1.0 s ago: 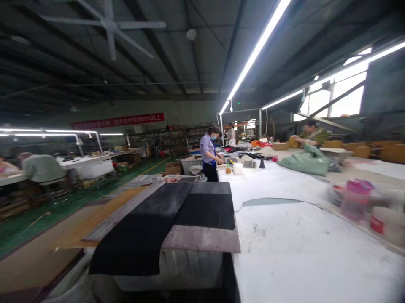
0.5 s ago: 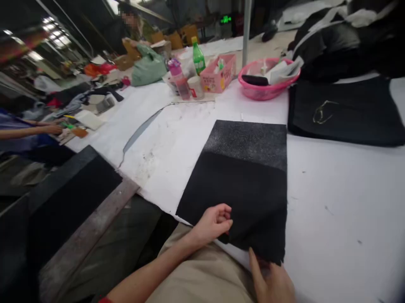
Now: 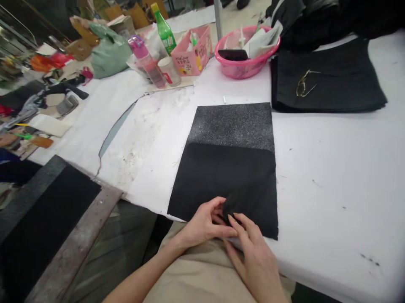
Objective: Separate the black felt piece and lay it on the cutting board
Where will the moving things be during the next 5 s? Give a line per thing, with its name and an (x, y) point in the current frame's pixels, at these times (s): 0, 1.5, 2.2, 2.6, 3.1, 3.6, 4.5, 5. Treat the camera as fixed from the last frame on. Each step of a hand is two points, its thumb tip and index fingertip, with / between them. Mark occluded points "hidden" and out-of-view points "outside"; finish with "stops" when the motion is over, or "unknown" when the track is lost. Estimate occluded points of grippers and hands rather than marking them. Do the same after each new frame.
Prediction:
black felt piece: (227, 181) (227, 181) (225, 180) (224, 179) (226, 180) (224, 176) (217, 179) (215, 179)
left hand: (237, 231)/(234, 209) (237, 231)/(235, 212) (227, 203)/(225, 190) (227, 203)/(227, 192) (232, 218)/(232, 216) (228, 203)/(232, 197) (218, 198)/(220, 187) (210, 193)/(210, 179)
right hand: (230, 239)/(230, 218) (244, 228)/(246, 232) (273, 238)/(278, 236) (270, 235)/(273, 238) (233, 215)/(232, 216) (255, 228)/(254, 219) (259, 170)/(264, 157) (260, 160)/(263, 149)

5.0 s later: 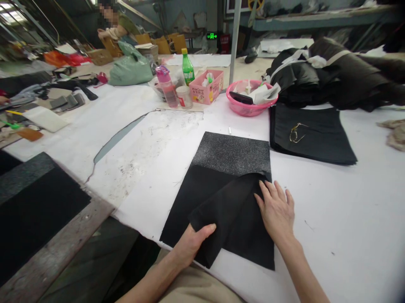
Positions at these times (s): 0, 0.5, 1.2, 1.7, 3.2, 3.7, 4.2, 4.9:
black felt piece: (218, 209) (217, 208) (219, 211) (220, 216) (166, 250) hidden outside outside
left hand: (213, 223)/(211, 207) (211, 223)/(216, 213) (251, 266)/(247, 260) outside/(248, 266) (165, 182)/(168, 180) (261, 240)/(259, 236) (403, 245)/(396, 238) (387, 232)/(379, 220)
right hand: (260, 194)/(262, 184) (261, 189)/(263, 181) (249, 211)/(266, 191) (266, 192)/(266, 195) outside/(165, 292) unknown

